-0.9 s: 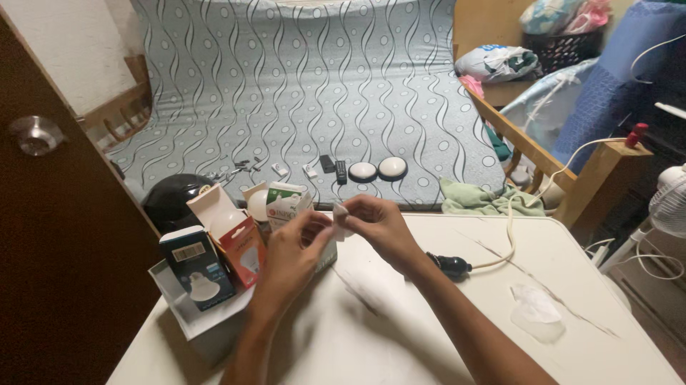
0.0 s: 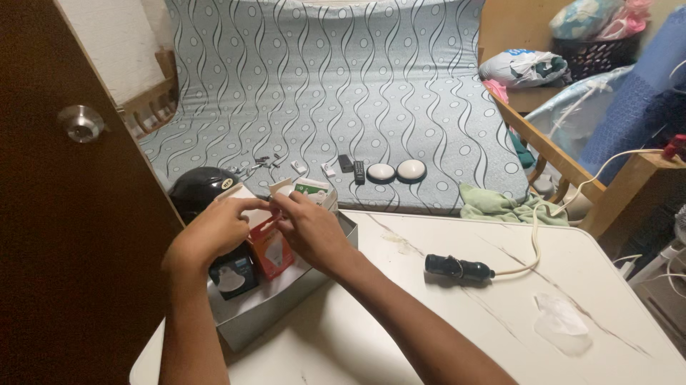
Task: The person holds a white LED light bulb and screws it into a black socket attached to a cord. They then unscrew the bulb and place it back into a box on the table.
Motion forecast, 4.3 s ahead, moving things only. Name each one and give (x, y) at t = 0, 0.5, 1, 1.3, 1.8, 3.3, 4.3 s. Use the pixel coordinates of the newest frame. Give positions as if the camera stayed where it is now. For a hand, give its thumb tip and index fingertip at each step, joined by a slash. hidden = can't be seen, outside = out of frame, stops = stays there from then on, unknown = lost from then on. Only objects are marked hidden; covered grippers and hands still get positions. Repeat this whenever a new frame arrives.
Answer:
white LED light bulb: (255, 217) (255, 176) (369, 209) (407, 236) (419, 232) (433, 234) (419, 241)
black bulb socket with cord: (458, 268) (458, 268) (458, 268) (454, 266) (460, 248) (467, 248) (462, 254)
left hand: (245, 228)/(269, 208) (257, 188)/(253, 153) (361, 212)/(349, 192) (403, 234)/(387, 215) (414, 229)/(400, 212) (420, 250)/(421, 206) (414, 248)/(398, 219)
right hand: (277, 221)/(277, 210) (283, 217)/(286, 209) (424, 242)/(423, 220) (455, 288)/(452, 262) (453, 268)/(452, 240) (460, 268)/(458, 240) (459, 270)/(465, 242)

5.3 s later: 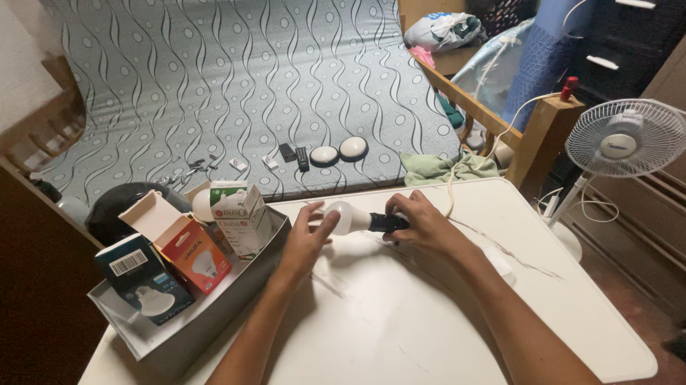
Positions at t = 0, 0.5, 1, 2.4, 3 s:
white LED light bulb: (345, 218) (349, 222) (344, 239) (339, 246) (339, 246)
black bulb socket with cord: (389, 222) (391, 226) (388, 237) (375, 242) (375, 242)
left hand: (338, 223)/(322, 203) (346, 240)/(334, 202) (345, 248)/(335, 225) (348, 243)/(323, 194) (287, 199)/(296, 254)
right hand: (388, 241)/(389, 212) (392, 240)/(390, 215) (387, 255)/(381, 223) (364, 226)/(362, 188) (430, 173)/(428, 228)

